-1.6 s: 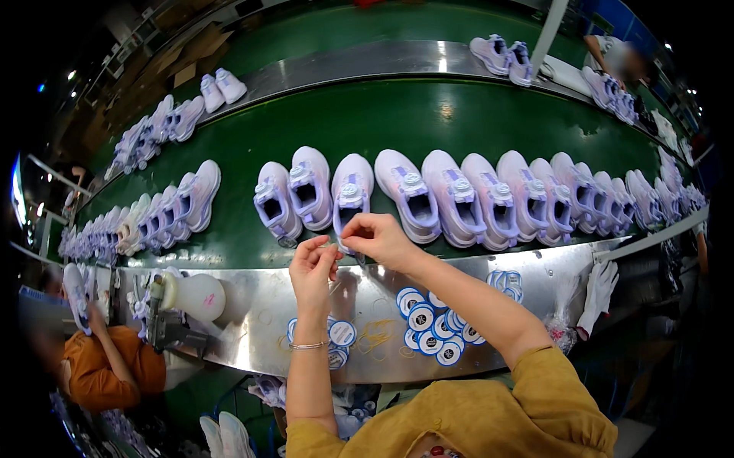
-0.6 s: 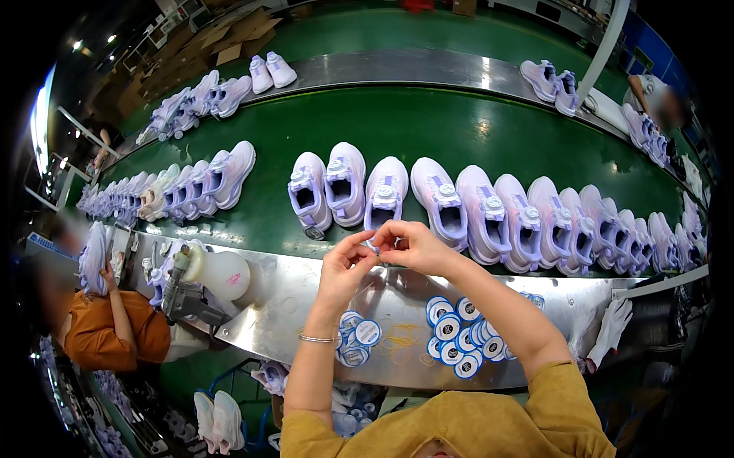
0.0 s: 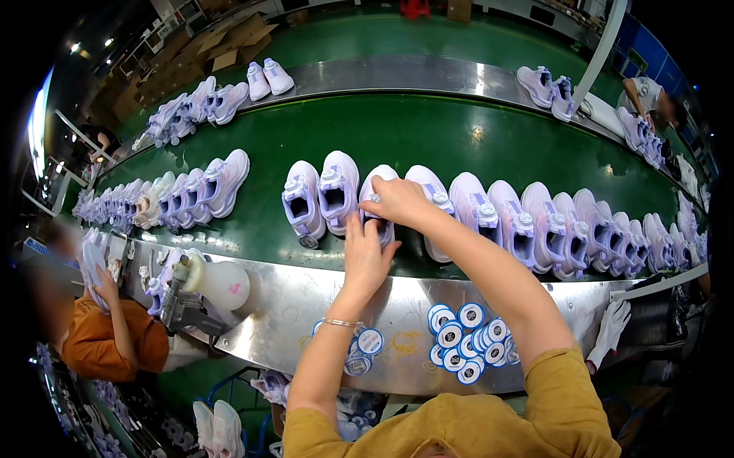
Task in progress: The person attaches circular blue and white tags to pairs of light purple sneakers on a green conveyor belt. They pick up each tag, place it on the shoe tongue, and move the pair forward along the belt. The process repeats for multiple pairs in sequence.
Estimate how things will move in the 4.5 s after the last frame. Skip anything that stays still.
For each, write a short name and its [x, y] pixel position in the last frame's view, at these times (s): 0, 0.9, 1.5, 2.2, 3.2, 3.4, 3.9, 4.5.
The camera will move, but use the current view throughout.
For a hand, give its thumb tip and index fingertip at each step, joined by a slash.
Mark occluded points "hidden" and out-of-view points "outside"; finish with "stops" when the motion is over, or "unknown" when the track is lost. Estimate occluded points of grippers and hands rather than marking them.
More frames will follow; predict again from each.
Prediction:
left hand: [391, 241]/[375, 224] [387, 239]/[376, 233] [382, 237]/[371, 233] [384, 238]/[371, 235] [519, 340]/[525, 333] [563, 353]/[570, 345] [590, 359]/[598, 339] [587, 354]/[598, 339]
right hand: [368, 206]/[381, 191] [385, 209]/[381, 197] [378, 208]/[374, 195] [419, 257]/[425, 248] [610, 304]/[609, 300] [581, 308]/[584, 299] [609, 302]/[605, 302] [635, 315]/[630, 311]

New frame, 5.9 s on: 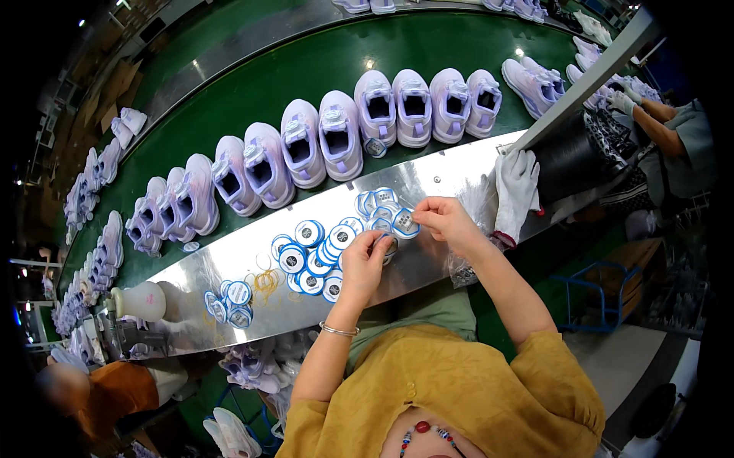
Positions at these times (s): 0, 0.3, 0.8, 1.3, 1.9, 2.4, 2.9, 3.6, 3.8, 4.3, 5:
round blue and white tag: [405, 223] [404, 224] [388, 241] [353, 245] [364, 289] [370, 269] [371, 262] [342, 258] [332, 255] [288, 254] [266, 217]
round blue and white tag: hidden hidden hidden [301, 257] [301, 257] [310, 254] [315, 252] [306, 264] [302, 262] [259, 269] [239, 222]
left hand: [389, 238]/[386, 238] [388, 228]/[385, 218] [381, 237]/[380, 237] [341, 245]/[340, 245] [345, 288]/[348, 291] [326, 255]/[312, 255] [311, 250]/[308, 243] [305, 259]/[310, 255] [299, 258]/[310, 254] [260, 256]/[261, 253] [234, 209]/[239, 210]
right hand: [413, 216]/[412, 219] [416, 218]/[415, 220] [390, 229]/[391, 227] [356, 236]/[360, 232] [355, 285]/[350, 278] [354, 271]/[361, 270] [357, 257]/[362, 259] [331, 248]/[335, 252] [320, 245]/[326, 247] [270, 255]/[269, 244] [255, 211]/[261, 212]

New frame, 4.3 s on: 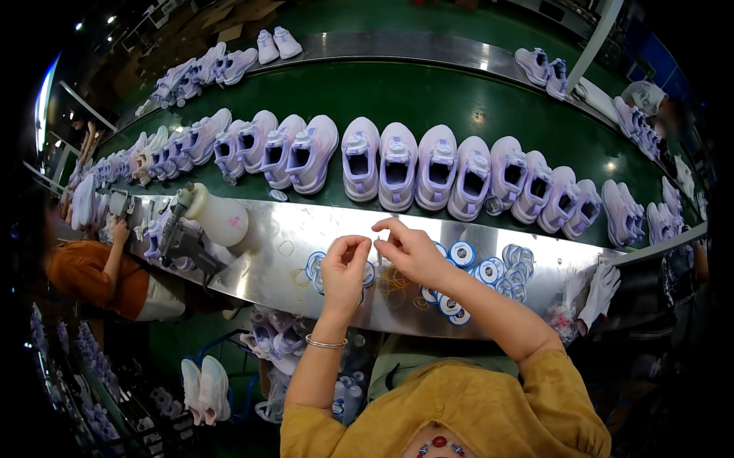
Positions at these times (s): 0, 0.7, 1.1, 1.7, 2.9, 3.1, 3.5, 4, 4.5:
light purple sneaker: [360, 159] [360, 159] [360, 159] [359, 148] [362, 144] [362, 144] [365, 145] [371, 143] [382, 149]
round blue and white tag: [380, 254] [366, 207] [363, 201] [360, 191] [353, 191] [353, 193] [352, 198] hidden hidden
round blue and white tag: [378, 254] [363, 202] [360, 195] [360, 184] [362, 186] [362, 188] [363, 194] hidden hidden
left hand: [368, 243]/[368, 240] [353, 187]/[354, 190] [339, 186]/[340, 184] [353, 183]/[356, 184] [343, 192]/[337, 173] [344, 192]/[337, 172] [345, 194]/[338, 174] [354, 193]/[348, 175] [450, 211]/[455, 189]
right hand: [379, 247]/[380, 237] [374, 200]/[377, 204] [372, 201]/[370, 188] [360, 179]/[358, 176] [354, 182]/[354, 176] [355, 185]/[355, 180] [358, 188]/[357, 183] [368, 192]/[368, 184] [546, 219]/[551, 210]

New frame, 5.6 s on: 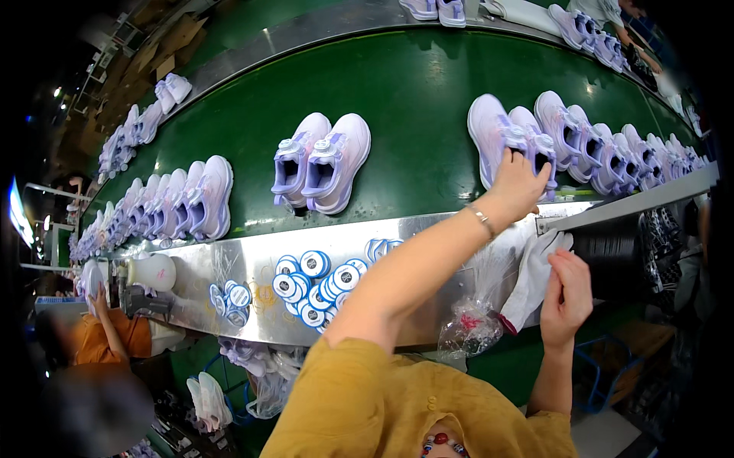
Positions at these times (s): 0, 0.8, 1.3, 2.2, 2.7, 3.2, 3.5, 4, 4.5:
pair of light purple sneakers: [512, 144] [492, 142] stops
round blue and white tag: hidden [447, 330] [447, 330] [447, 330] [447, 330] [416, 319] [409, 315] [397, 314] [388, 324]
left hand: [535, 191]/[540, 169] [479, 308]/[486, 283] [498, 299]/[499, 270] [504, 296]/[501, 266] [484, 321]/[510, 303] [413, 296]/[406, 280] [414, 295]/[406, 282] [407, 295]/[405, 289] [397, 292]/[394, 291]
right hand: [557, 267]/[555, 257] [482, 241]/[485, 231] [507, 227]/[506, 221] [499, 240]/[498, 235] [516, 311]/[511, 307] [452, 316]/[446, 307] [433, 304]/[428, 299] [415, 290]/[418, 287] [414, 295]/[423, 289]

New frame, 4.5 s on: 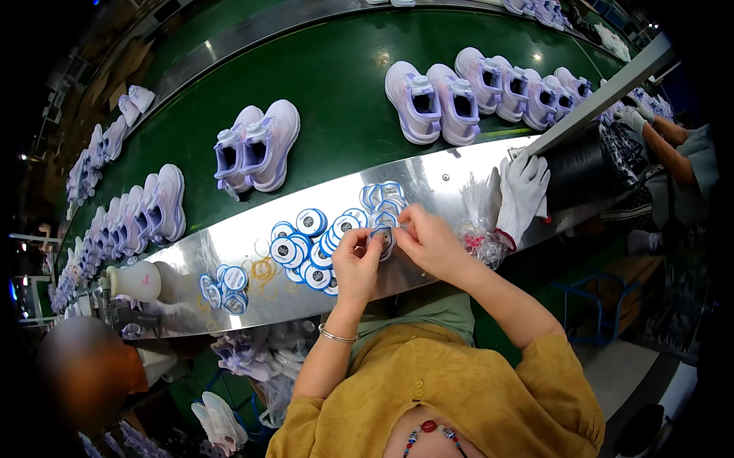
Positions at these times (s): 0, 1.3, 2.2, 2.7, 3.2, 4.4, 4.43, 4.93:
pair of light purple sneakers: [434, 103] [434, 103] [434, 103] [434, 103] [434, 103] [434, 103] [434, 103] [377, 104]
round blue and white tag: [383, 238] [375, 264] [367, 259] [361, 248] [375, 200] [366, 150] stops
round blue and white tag: hidden [346, 225] [334, 236] [347, 229] [374, 196] [368, 151] stops
left hand: [380, 236]/[377, 236] [350, 230]/[338, 220] [335, 233]/[328, 232] [331, 227]/[333, 228] [364, 202]/[365, 197] [342, 138]/[346, 136] [337, 137]/[342, 134] [359, 138]/[362, 141]
right hand: [397, 230]/[404, 224] [380, 257]/[385, 258] [368, 245]/[372, 246] [363, 233]/[368, 235] [379, 201]/[379, 198] [387, 137]/[381, 128] [387, 135]/[382, 126] [377, 133]/[376, 125]

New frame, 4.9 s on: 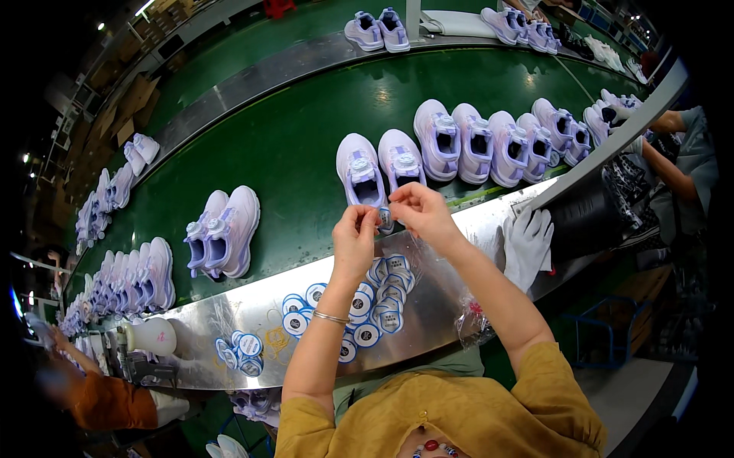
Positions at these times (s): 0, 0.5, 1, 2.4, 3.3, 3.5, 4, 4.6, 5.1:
pair of light purple sneakers: [382, 174] [373, 176] [368, 176] [360, 189] stops
round blue and white tag: [385, 221] [376, 228] [363, 231] [353, 238] stops
round blue and white tag: [385, 221] [376, 228] [363, 231] [353, 238] stops
round blue and white tag: hidden [394, 319] [394, 319] [394, 319] [394, 319] [401, 316] [415, 306] [418, 289] [425, 289]
left hand: [374, 212]/[377, 214] [358, 218]/[360, 200] [356, 225]/[351, 197] [486, 296]/[483, 267] [395, 307]/[396, 295] [383, 317]/[384, 304] [410, 307]/[407, 293] [418, 295]/[415, 292] [425, 293]/[421, 288]
right hand: [393, 206]/[391, 199] [373, 205]/[374, 208] [362, 216]/[363, 217] [464, 216]/[464, 210] [450, 282]/[448, 276] [407, 318]/[412, 297] [427, 300]/[431, 300] [423, 286]/[425, 277] [435, 285]/[439, 282]

